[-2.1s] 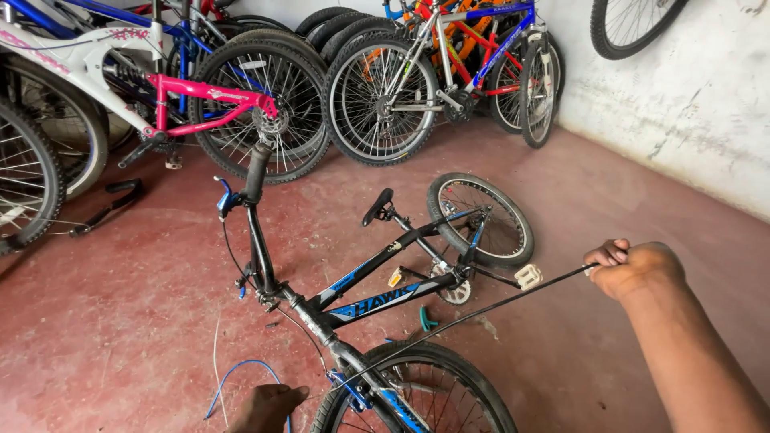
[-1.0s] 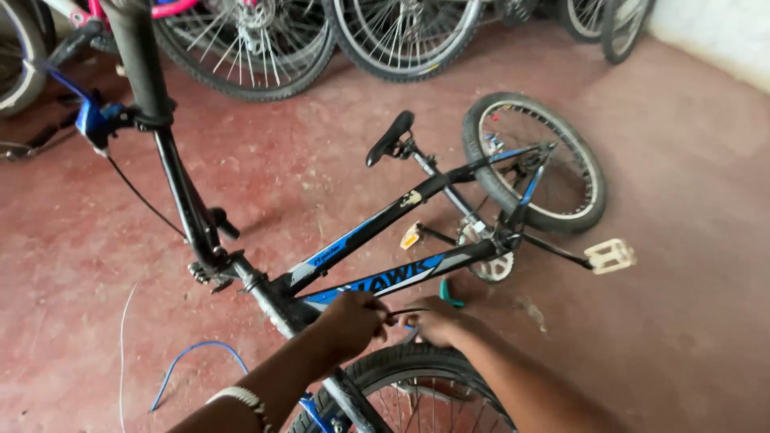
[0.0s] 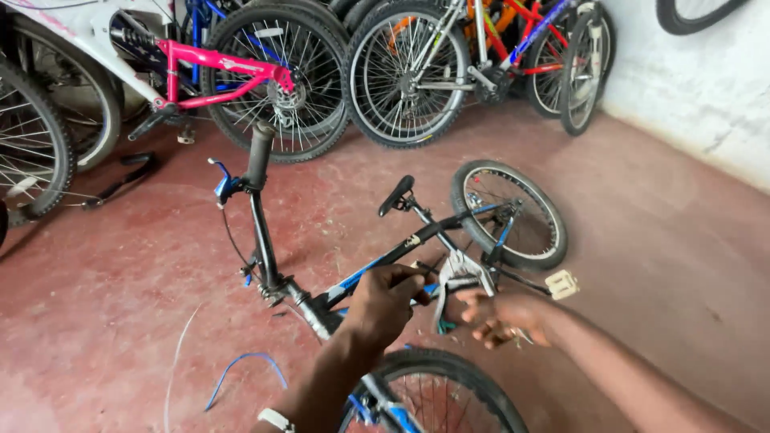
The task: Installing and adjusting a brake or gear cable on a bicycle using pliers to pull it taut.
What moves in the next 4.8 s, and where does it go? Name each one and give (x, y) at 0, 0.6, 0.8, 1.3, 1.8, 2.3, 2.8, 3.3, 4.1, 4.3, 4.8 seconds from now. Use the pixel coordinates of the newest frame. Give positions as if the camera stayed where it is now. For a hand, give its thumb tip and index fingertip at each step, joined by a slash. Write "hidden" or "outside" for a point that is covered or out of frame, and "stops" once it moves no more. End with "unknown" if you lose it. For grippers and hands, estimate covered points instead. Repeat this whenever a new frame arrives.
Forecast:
black cable housing: (427, 271) (421, 285) (422, 271) (428, 288) (417, 316) (406, 345) (394, 376) (391, 376) outside outside (325, 390)
metal cable cutters: (460, 279) (438, 318) (438, 318) (444, 330) (442, 324) (485, 338) (504, 350) (510, 353) (418, 425) outside hidden
left hand: (415, 282)/(428, 284) (408, 289)/(420, 296) (403, 284)/(416, 297) (408, 301)/(418, 311) (406, 302)/(416, 315) (410, 303)/(424, 306) (421, 307)/(430, 314) (419, 296)/(432, 304) (414, 294)/(421, 304) (398, 297)/(405, 296) (382, 255)/(384, 256)
right hand: (471, 315)/(457, 304) (445, 377)/(427, 311) (447, 376)/(432, 312) (437, 363)/(427, 322) (441, 353)/(451, 364) (498, 353)/(502, 360) (517, 366)/(512, 369) (523, 372)/(519, 374) (444, 399)/(458, 427) (387, 430)/outside outside/(311, 429)

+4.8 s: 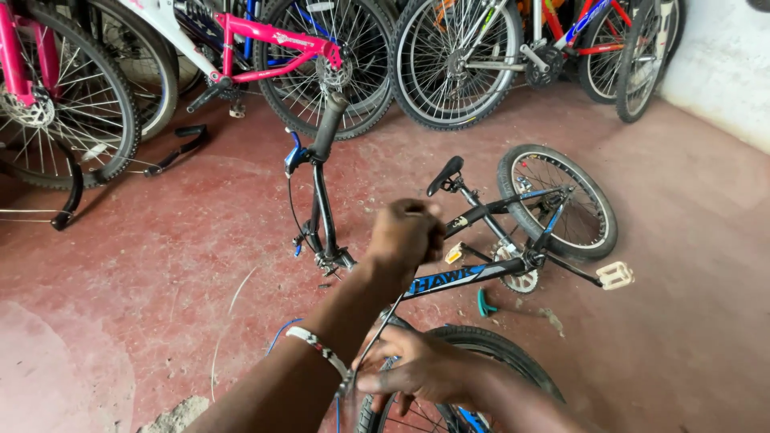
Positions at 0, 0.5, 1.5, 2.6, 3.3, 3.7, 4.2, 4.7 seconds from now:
black cable housing: (379, 331) (416, 295) (475, 237) (589, 225) (598, 216) (600, 219) (604, 208) (611, 231)
silver inner cable wire: (218, 343) (218, 343) (352, 375) (374, 361) (377, 357) (371, 343) (364, 327) (390, 331)
left hand: (435, 212)/(435, 213) (421, 215)/(428, 213) (419, 253)/(423, 264) (433, 213)/(443, 224) (445, 215)/(447, 229) (438, 214)/(448, 225) (444, 223)/(451, 229) (445, 231)/(452, 242)
right hand: (373, 384)/(363, 365) (400, 309)/(396, 329) (497, 237)/(491, 245) (492, 206)/(485, 212) (492, 205)/(489, 207) (489, 205)/(486, 208) (496, 203)/(491, 205) (485, 212)/(482, 222)

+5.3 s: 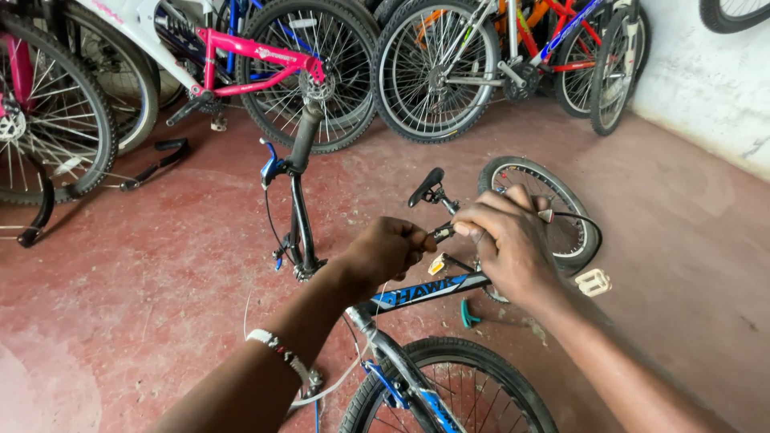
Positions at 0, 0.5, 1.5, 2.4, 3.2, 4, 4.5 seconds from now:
black cable housing: (592, 226) (598, 300) (587, 381) hidden (584, 327) (574, 260) (430, 240)
silver inner cable wire: (349, 370) (358, 354) (334, 287) (364, 325) (373, 332) (364, 348) (328, 340)
left hand: (418, 242)/(430, 255) (416, 246)/(422, 256) (412, 270)/(423, 264) (411, 246)/(425, 264) (418, 243)/(427, 261) (419, 249)/(434, 259) (386, 238)/(401, 246)
right hand: (465, 225)/(456, 230) (466, 250)/(446, 252) (439, 254)/(435, 266) (439, 256)/(431, 263) (448, 252)/(434, 254) (457, 257)/(444, 259) (470, 270)/(461, 257)

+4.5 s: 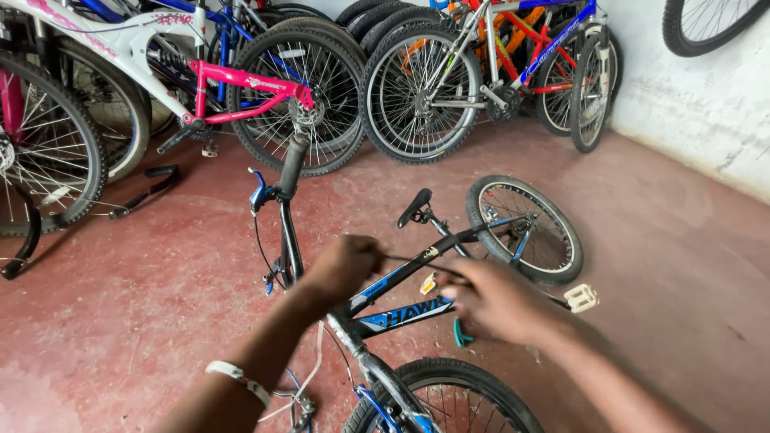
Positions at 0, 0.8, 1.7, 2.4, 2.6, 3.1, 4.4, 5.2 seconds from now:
black cable housing: (415, 261) (432, 239) (437, 226) (384, 195) (361, 205) (393, 192) (385, 227) (287, 232)
silver inner cable wire: (315, 367) (206, 337) (463, 317) (546, 293) (613, 344) (459, 289) (517, 194) (457, 217)
left hand: (372, 261)/(387, 268) (364, 239)/(370, 242) (375, 224)/(383, 228) (312, 192)/(322, 196) (309, 201)/(313, 201) (324, 186)/(333, 192) (371, 240)/(379, 251) (265, 239)/(269, 250)
right hand: (455, 290)/(446, 277) (503, 278)/(495, 291) (471, 271)/(471, 232) (591, 252)/(581, 244) (664, 265)/(652, 260) (458, 240)/(446, 240) (596, 185)/(575, 188) (534, 219)/(518, 229)

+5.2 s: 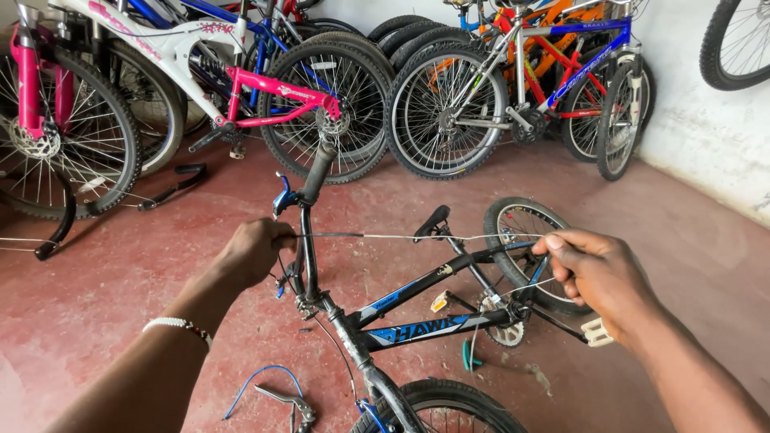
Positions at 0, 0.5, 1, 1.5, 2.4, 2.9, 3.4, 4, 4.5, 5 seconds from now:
black and blue BMX bicycle: (438, 326) (438, 326) (438, 326) (438, 326) (417, 318) (426, 306) (414, 290) (410, 298) (414, 293) (398, 294)
black cable housing: (310, 236) (307, 250) (291, 280) (273, 313) (304, 255) stops
silver inner cable wire: (481, 236) (501, 243) (549, 299) (531, 332) (460, 333) stops
left hand: (289, 241)/(291, 251) (288, 256)/(292, 272) (338, 331)/(337, 320) (380, 339)/(379, 338) (360, 360)/(360, 338) (287, 404)/(278, 403) (297, 378)/(292, 379) (271, 331)/(267, 328) (263, 330)/(259, 323) (270, 325)/(265, 306)
right hand: (557, 243)/(539, 251) (591, 245)/(576, 254) (583, 305)/(569, 308) (427, 316)/(414, 303) (418, 359)/(415, 352) unknown

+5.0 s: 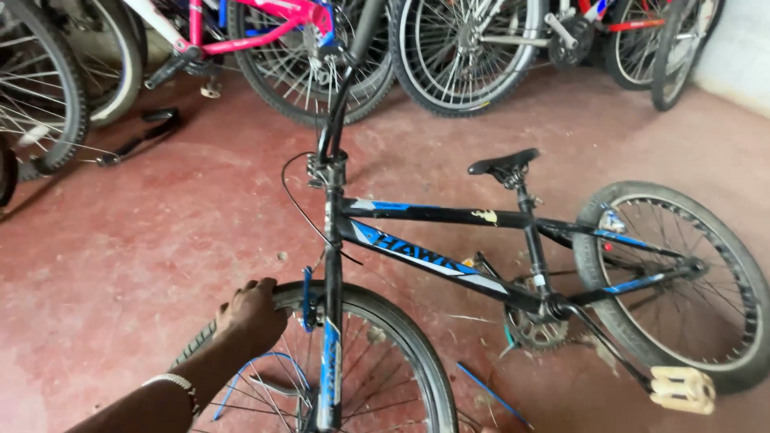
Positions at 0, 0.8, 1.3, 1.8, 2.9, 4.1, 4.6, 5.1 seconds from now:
red-handled pliers: hidden hidden hidden hidden (599, 330) (598, 354) (606, 399) outside
small metal ferrule: hidden (419, 311) hidden hidden (499, 224) (566, 257) (513, 269) (501, 257)
left hand: (283, 304)/(275, 280) (414, 322)/(420, 315) (390, 359)/(401, 381) outside/(467, 401) (468, 243)/(489, 210) (549, 285)/(551, 261) (485, 290)/(507, 268) (476, 268)/(488, 274)
right hand: (483, 417)/(484, 414) (418, 305)/(412, 337) unknown

